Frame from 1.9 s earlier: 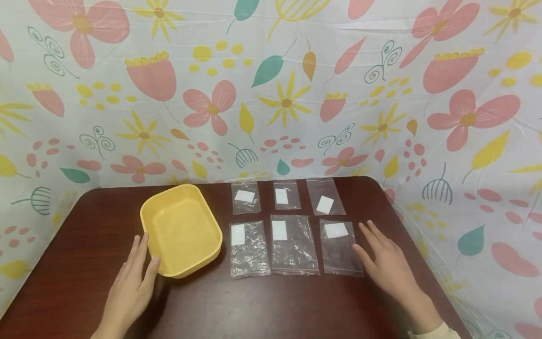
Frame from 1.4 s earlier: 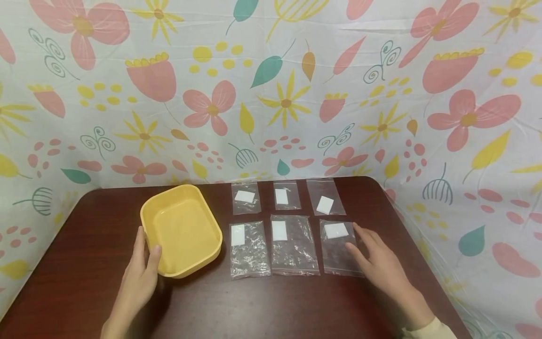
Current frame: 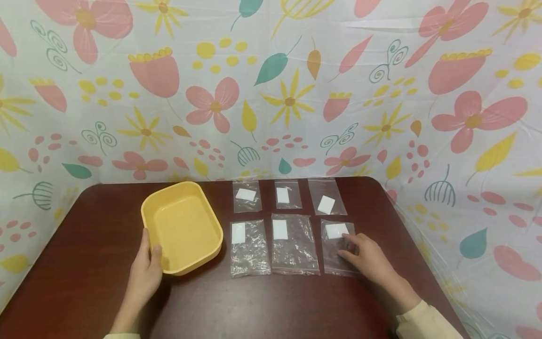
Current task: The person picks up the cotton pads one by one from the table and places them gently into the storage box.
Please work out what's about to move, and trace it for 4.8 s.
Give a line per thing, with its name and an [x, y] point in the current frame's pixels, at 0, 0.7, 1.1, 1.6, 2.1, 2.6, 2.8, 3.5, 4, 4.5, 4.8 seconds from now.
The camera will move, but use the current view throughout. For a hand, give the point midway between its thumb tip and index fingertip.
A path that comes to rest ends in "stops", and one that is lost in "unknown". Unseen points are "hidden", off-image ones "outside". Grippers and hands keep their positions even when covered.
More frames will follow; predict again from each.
clear plastic bag with white cotton pad: [338, 248] [338, 247] [339, 248] [339, 248] [340, 247] [338, 243] [338, 240] [339, 229] [334, 224] [306, 216] [283, 213]
right hand: [349, 243] [349, 246] [350, 247] [351, 247] [353, 245] [354, 239] [355, 234] [360, 220] [354, 213] [326, 205] [298, 202]

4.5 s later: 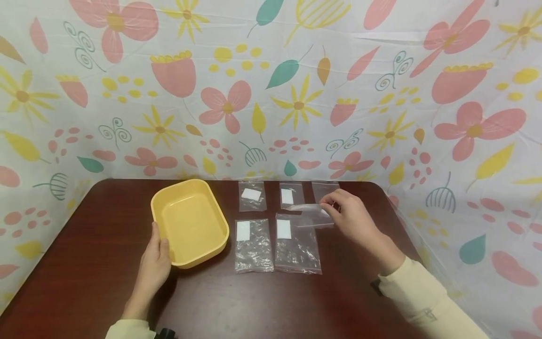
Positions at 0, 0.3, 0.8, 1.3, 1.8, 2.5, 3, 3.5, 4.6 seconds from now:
clear plastic bag with white cotton pad: [311, 215] [289, 211] [242, 213] [198, 218] [188, 223] [186, 239] [195, 238] stops
right hand: [330, 206] [303, 202] [253, 201] [211, 205] [203, 208] [201, 224] [204, 222] [231, 223] [315, 235]

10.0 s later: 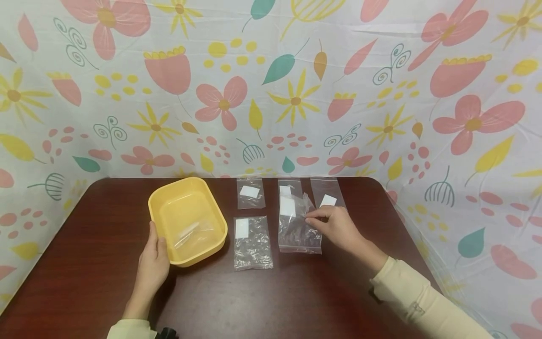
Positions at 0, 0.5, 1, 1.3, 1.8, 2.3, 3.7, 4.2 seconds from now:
large clear plastic bag with white cotton pad: [299, 224] [299, 222] [286, 218] [275, 214] [252, 212] [226, 211] [179, 211] [180, 215]
right hand: [314, 219] [313, 217] [300, 214] [289, 209] [266, 206] [241, 205] [191, 202] [192, 205]

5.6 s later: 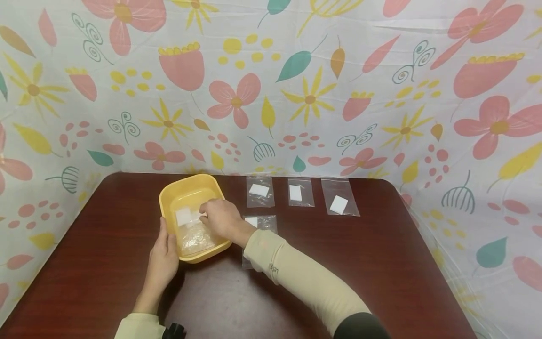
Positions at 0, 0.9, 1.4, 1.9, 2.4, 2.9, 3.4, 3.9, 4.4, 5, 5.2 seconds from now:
clear plastic bag with white cotton pad: [263, 224] [263, 224] [263, 224] [263, 224] [263, 224] [263, 224] [263, 224] [263, 224] [274, 246] stops
right hand: [209, 216] [207, 225] [225, 237] [261, 244] [286, 240] stops

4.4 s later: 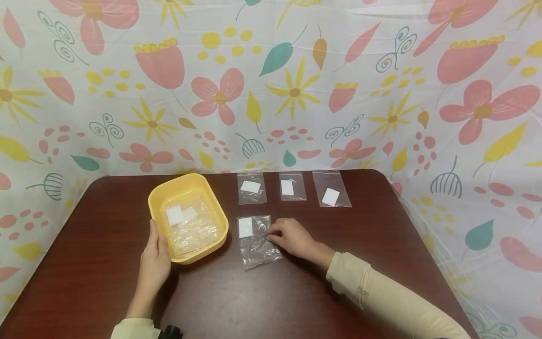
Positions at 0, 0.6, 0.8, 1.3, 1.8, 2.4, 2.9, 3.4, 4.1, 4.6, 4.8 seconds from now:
clear plastic bag with white cotton pad: [257, 242] [259, 243] [259, 243] [258, 242] [258, 237] [262, 225] [265, 223] [258, 221] [228, 219] [200, 226] [192, 229]
right hand: [274, 237] [275, 237] [275, 236] [274, 234] [276, 227] [279, 215] [281, 211] [274, 211] [245, 209] [218, 214] [209, 216]

